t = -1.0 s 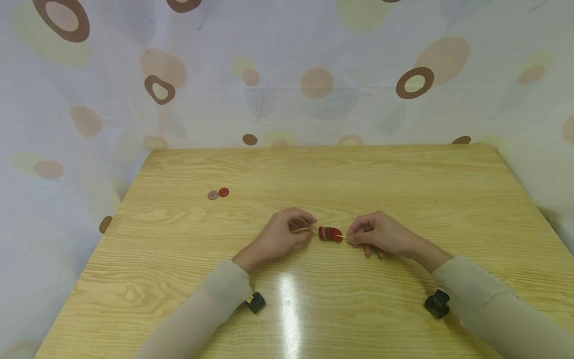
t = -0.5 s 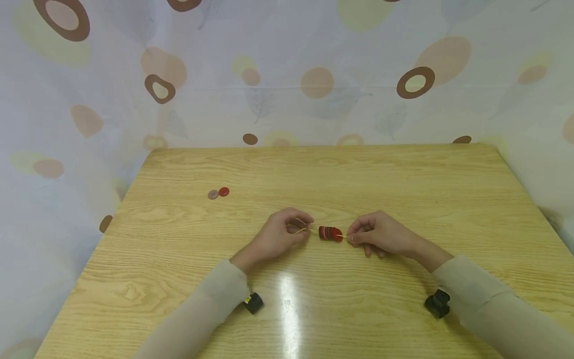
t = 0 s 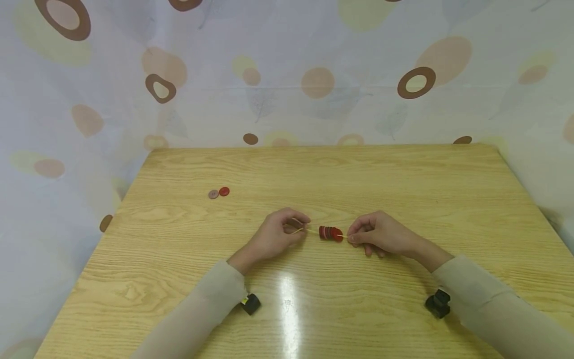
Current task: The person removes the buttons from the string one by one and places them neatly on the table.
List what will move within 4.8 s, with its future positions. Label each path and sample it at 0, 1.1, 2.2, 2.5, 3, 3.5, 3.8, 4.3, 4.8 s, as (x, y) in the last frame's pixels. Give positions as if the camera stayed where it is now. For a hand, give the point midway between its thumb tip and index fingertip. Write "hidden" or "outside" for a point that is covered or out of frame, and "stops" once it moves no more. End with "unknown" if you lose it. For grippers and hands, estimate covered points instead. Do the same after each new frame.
pale pink button: (306, 226) (302, 227) (296, 227) (294, 228) (292, 228) (289, 228) (287, 227) (285, 226) (281, 225)
left hand: (313, 226) (309, 227) (302, 227) (301, 228) (298, 227) (296, 227) (295, 226) (291, 226) (288, 225)

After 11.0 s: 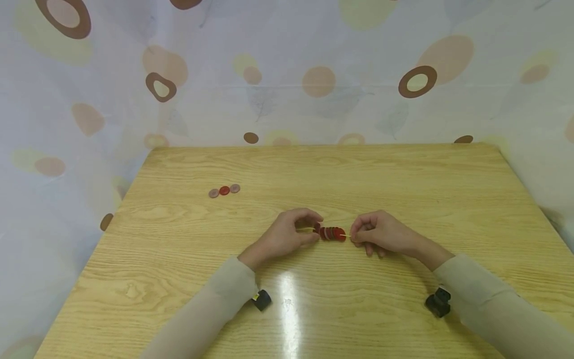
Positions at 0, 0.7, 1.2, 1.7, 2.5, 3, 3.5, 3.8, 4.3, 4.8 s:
dark maroon button: (317, 228) (313, 228) (310, 227) (307, 226) (299, 225) (295, 224) (291, 224) (288, 224) (284, 222) (281, 221)
left hand: (326, 227) (320, 227) (319, 226) (316, 226) (308, 225) (304, 224) (300, 224) (298, 223) (293, 222) (290, 221)

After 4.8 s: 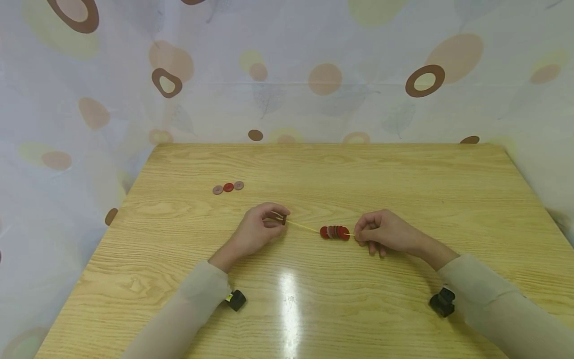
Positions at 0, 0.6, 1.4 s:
dark maroon button: (284, 219) (279, 217) (251, 187)
left hand: (293, 219) (287, 217) (262, 184)

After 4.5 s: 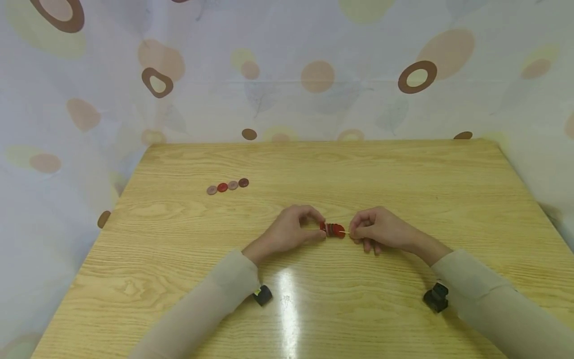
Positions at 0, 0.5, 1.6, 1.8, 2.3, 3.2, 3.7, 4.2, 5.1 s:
red button: (323, 226) (322, 225) (315, 225) (314, 225) (312, 224) (307, 224) (303, 223) (297, 221) (287, 219)
left hand: (331, 228) (330, 226) (323, 224) (323, 224) (321, 225) (316, 224) (312, 223) (307, 221) (298, 219)

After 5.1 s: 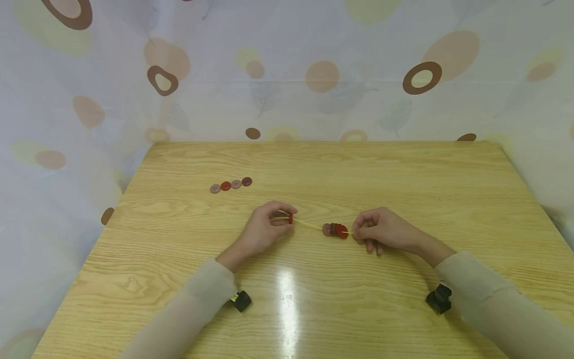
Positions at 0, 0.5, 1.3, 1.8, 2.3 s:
red button: (291, 218) (287, 217) (280, 215) (278, 212) (262, 188)
left hand: (301, 218) (298, 217) (291, 215) (288, 212) (274, 188)

